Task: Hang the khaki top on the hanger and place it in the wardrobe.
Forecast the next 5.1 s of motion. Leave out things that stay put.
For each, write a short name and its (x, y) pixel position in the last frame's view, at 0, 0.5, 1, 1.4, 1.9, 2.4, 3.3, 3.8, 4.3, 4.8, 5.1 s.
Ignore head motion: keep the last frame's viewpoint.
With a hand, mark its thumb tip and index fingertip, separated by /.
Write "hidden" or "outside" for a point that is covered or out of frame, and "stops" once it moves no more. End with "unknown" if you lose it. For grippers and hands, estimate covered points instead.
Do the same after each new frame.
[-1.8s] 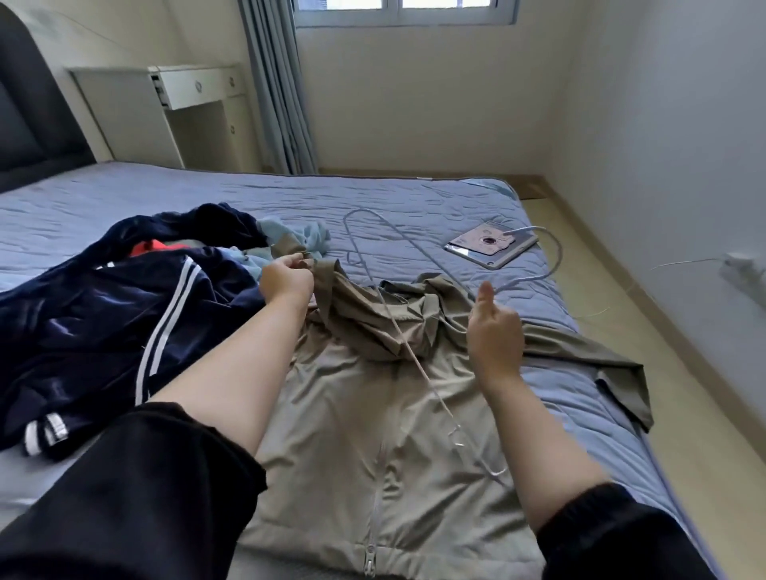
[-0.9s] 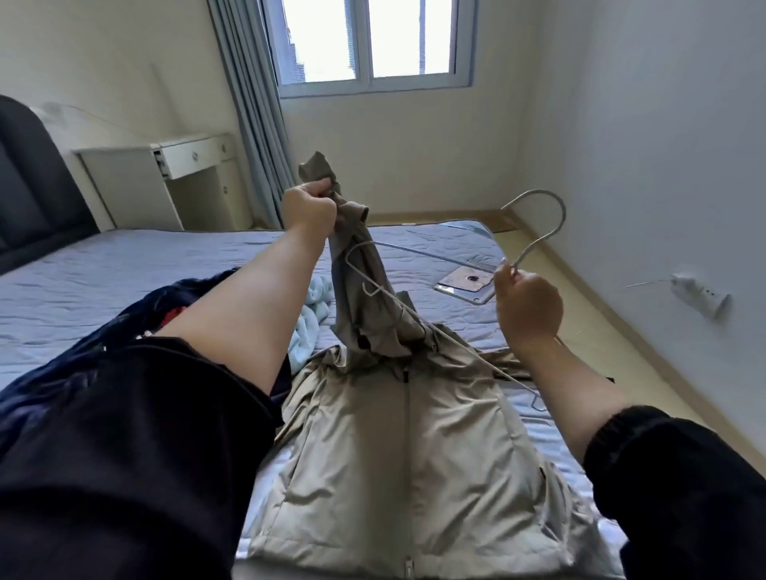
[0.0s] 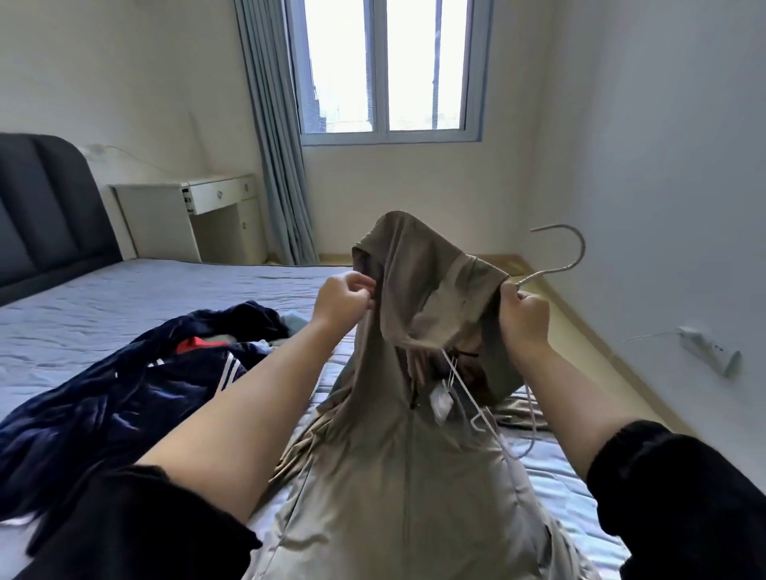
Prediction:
khaki zip-up jacket: (413, 425) (417, 425) (422, 483) (413, 497) (423, 504) (411, 495) (409, 491) stops
white wire hanger: (485, 323) (495, 313) (470, 341) (458, 407) (461, 427) (456, 395) (456, 372) (454, 396) (452, 390) (458, 373) (447, 393)
left hand: (360, 293)/(375, 288) (410, 255)/(413, 257) (366, 292)/(331, 274) (372, 432)/(355, 436) (339, 438)/(333, 448) (374, 340)/(383, 339) (322, 313)/(323, 314) (402, 328)/(424, 335) (308, 317)/(321, 322) (314, 305)/(317, 305) (361, 305)/(372, 308)
right hand: (509, 282)/(510, 311) (518, 253)/(532, 291) (498, 304)/(504, 342) (462, 367)/(467, 398) (485, 393)/(491, 425) (484, 357)/(483, 387) (484, 338)/(489, 371) (458, 359)/(463, 390) (469, 360)/(485, 389) (485, 347)/(502, 369) (456, 365)/(474, 389)

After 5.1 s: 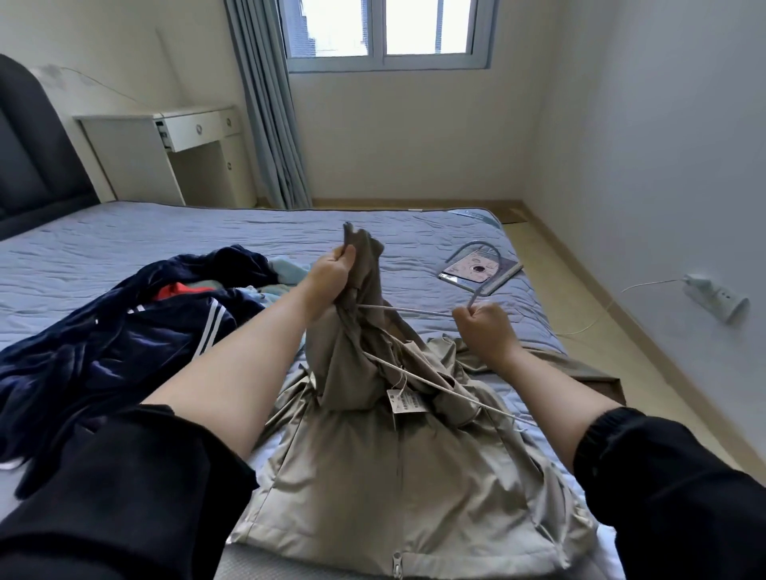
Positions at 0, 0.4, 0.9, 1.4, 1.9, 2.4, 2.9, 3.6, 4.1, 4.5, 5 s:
khaki zip-up jacket: (401, 437) (398, 431) (398, 442) (395, 440) (397, 434) (396, 423) (399, 418) (407, 405) (400, 400) (400, 396) (402, 391)
white wire hanger: (445, 341) (450, 310) (428, 303) (389, 282) (354, 324) (350, 278) (353, 297) (380, 283) (331, 265) (330, 256) (349, 263)
left hand: (352, 245)/(364, 248) (391, 351)/(399, 353) (389, 283)/(387, 276) (363, 290)/(368, 302) (314, 313)/(317, 313) (313, 283)/(321, 283) (310, 295)/(308, 300) (333, 276)/(342, 269) (272, 269)/(277, 262) (275, 260)/(280, 259) (302, 258)/(302, 254)
right hand: (457, 311)/(475, 336) (463, 285)/(467, 307) (423, 264)/(438, 296) (445, 395)/(474, 369) (510, 299)/(510, 307) (525, 291)/(528, 288) (509, 263)/(507, 267) (467, 197)/(474, 206) (506, 252)/(504, 245) (494, 246)/(490, 251) (500, 209)/(506, 222)

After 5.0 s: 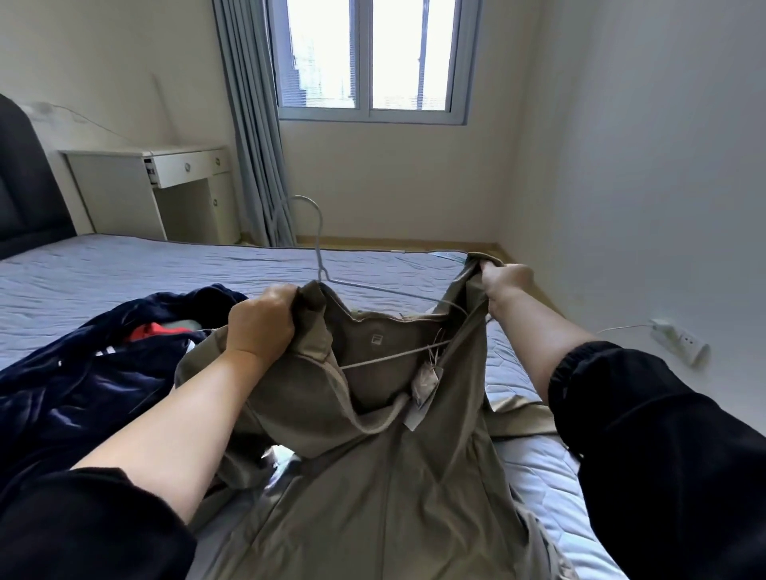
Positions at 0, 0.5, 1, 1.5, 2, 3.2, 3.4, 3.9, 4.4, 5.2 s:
khaki zip-up jacket: (383, 442) (406, 366) (402, 368) (395, 379) (408, 393) (403, 286) (407, 161) outside hidden outside
white wire hanger: (333, 311) (350, 229) (352, 228) (361, 238) (397, 264) (374, 113) outside outside outside outside
left hand: (286, 306)/(287, 301) (311, 229)/(312, 228) (308, 234)/(318, 229) (316, 222)/(327, 222) (354, 256)/(366, 251) (321, 101)/(336, 103) outside outside outside outside
right hand: (478, 261)/(484, 273) (437, 104)/(425, 102) (444, 141)/(425, 122) (485, 190)/(465, 175) (437, 177)/(421, 169) (437, 75)/(429, 80) outside outside outside outside

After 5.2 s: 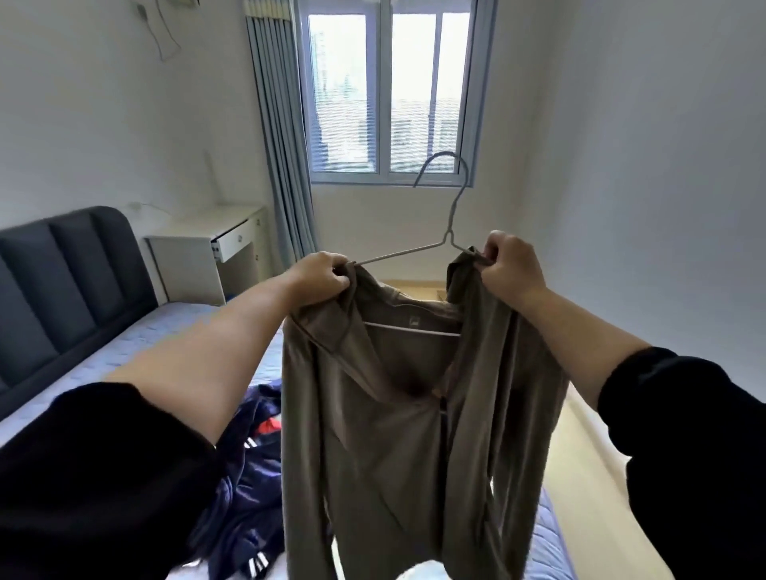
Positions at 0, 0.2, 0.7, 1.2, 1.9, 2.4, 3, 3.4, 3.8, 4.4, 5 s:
khaki zip-up jacket: (413, 425) (418, 422) (416, 419) (432, 439) (501, 558) outside outside outside outside outside outside
white wire hanger: (437, 273) (425, 282) (426, 281) (422, 298) (453, 388) (478, 408) (546, 389) (537, 412) (532, 400) (491, 431) (393, 405)
left hand: (342, 280)/(352, 283) (367, 277)/(358, 295) (365, 261)/(366, 260) (346, 298)/(362, 290) (387, 391)/(384, 385) (423, 448)/(420, 448) (498, 432)/(493, 430) (476, 429)/(471, 422) (535, 415)/(543, 408) (453, 474)/(452, 436) (335, 423)/(334, 421)
right hand: (482, 265)/(486, 261) (453, 272)/(468, 263) (491, 297)/(482, 292) (499, 286)/(490, 286) (546, 396)/(530, 394) (609, 425)/(621, 429) (677, 389)/(675, 390) (628, 418)/(651, 448) (632, 409)/(629, 428) (609, 461)/(610, 462) (452, 404)/(461, 411)

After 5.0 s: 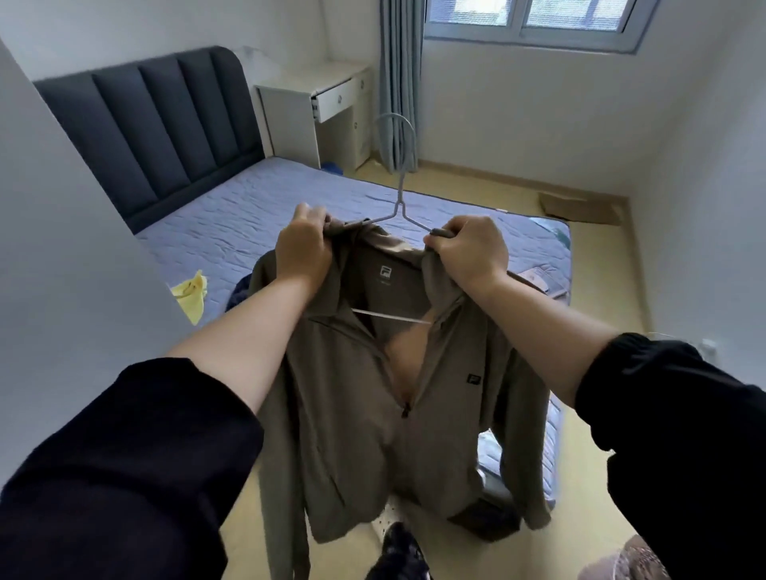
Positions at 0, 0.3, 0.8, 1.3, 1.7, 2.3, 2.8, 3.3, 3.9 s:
khaki zip-up jacket: (395, 389) (404, 330) (418, 332) (421, 353) (408, 374) (406, 380) (403, 378) (411, 369) (419, 361)
white wire hanger: (397, 245) (409, 253) (418, 291) (446, 311) stops
left hand: (320, 225)/(322, 226) (355, 230)/(351, 234) (380, 271)/(383, 272) (437, 357)/(421, 348) (435, 387)/(432, 386) (436, 387)/(418, 375) (434, 391)/(416, 375) (439, 361)/(427, 361) (430, 358)/(430, 361)
right hand: (426, 231)/(434, 241) (427, 229)/(437, 235) (446, 274)/(441, 274) (469, 308)/(470, 300) (430, 365)/(431, 360) (432, 362)/(430, 365) (437, 338)/(439, 342) (444, 323)/(451, 327) (461, 303)/(463, 306)

